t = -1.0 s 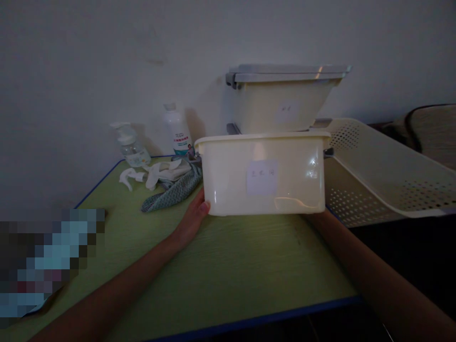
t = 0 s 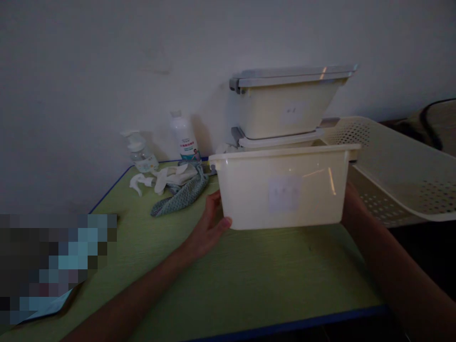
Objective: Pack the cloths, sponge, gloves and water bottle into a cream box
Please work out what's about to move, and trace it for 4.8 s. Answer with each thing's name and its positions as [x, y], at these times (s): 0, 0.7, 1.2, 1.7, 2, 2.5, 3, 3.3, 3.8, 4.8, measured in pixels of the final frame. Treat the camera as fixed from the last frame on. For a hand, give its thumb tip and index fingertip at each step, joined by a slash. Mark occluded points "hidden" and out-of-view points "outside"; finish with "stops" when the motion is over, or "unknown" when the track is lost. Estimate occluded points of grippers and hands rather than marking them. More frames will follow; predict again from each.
open cream plastic box: [284, 186] [295, 188] stops
white gloves: [175, 176] [175, 176] [175, 176] [175, 176] [175, 176] [176, 177] [127, 153] [155, 157] [183, 167] [183, 167]
left hand: [229, 216]/[227, 194] [246, 225]/[238, 192] [246, 229]/[237, 193] [223, 208]/[223, 193] [185, 188]/[187, 178] [180, 184]/[179, 180] [85, 140]/[84, 140] [140, 158]/[135, 139] [192, 199]/[191, 191] [176, 146]/[155, 131]
right hand: [318, 171]/[321, 179] [329, 161]/[321, 158] [332, 201]/[332, 191] [298, 239]/[290, 235] [200, 244]/[189, 248] [194, 232]/[185, 228] stops

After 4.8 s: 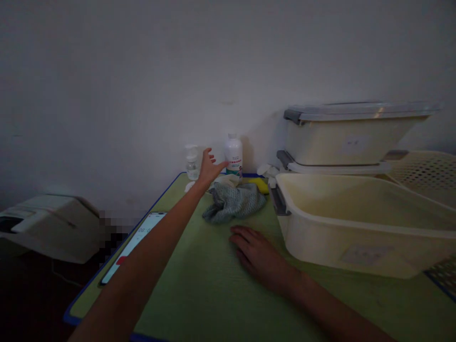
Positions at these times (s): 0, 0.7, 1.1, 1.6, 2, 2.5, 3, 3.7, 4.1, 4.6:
white bottle with teal label: [234, 156] [235, 158] [233, 138] [227, 187] [235, 213] [230, 230] [231, 235] stops
left hand: [227, 164]/[212, 149] [245, 154]/[233, 146] [243, 127]/[225, 122] [235, 157]/[220, 157] [227, 173]/[229, 178] [201, 180]/[233, 193] [202, 185]/[239, 200] [207, 185]/[238, 198] stops
right hand: [237, 250]/[229, 243] [239, 251]/[231, 244] [239, 251]/[229, 243] [234, 254]/[241, 213] [239, 261]/[235, 229] [238, 281]/[223, 247] [231, 281]/[222, 240] [230, 277]/[223, 236] [232, 274]/[225, 234] [231, 272]/[225, 234]

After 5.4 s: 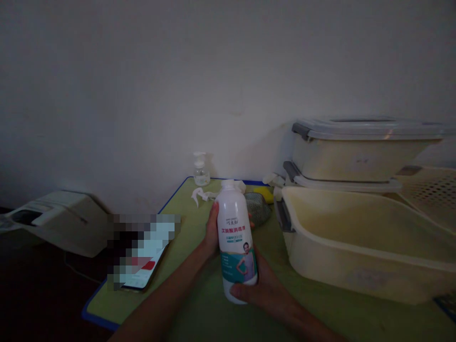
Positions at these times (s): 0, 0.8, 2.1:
open cream plastic box: [366, 245] [366, 245] [365, 262]
white bottle with teal label: [237, 243] [416, 165] [362, 205]
left hand: [217, 199]/[243, 209] [370, 158]/[337, 116] [321, 286]/[314, 268]
right hand: [231, 290]/[230, 242] outside/[386, 179] [393, 233]/[371, 207]

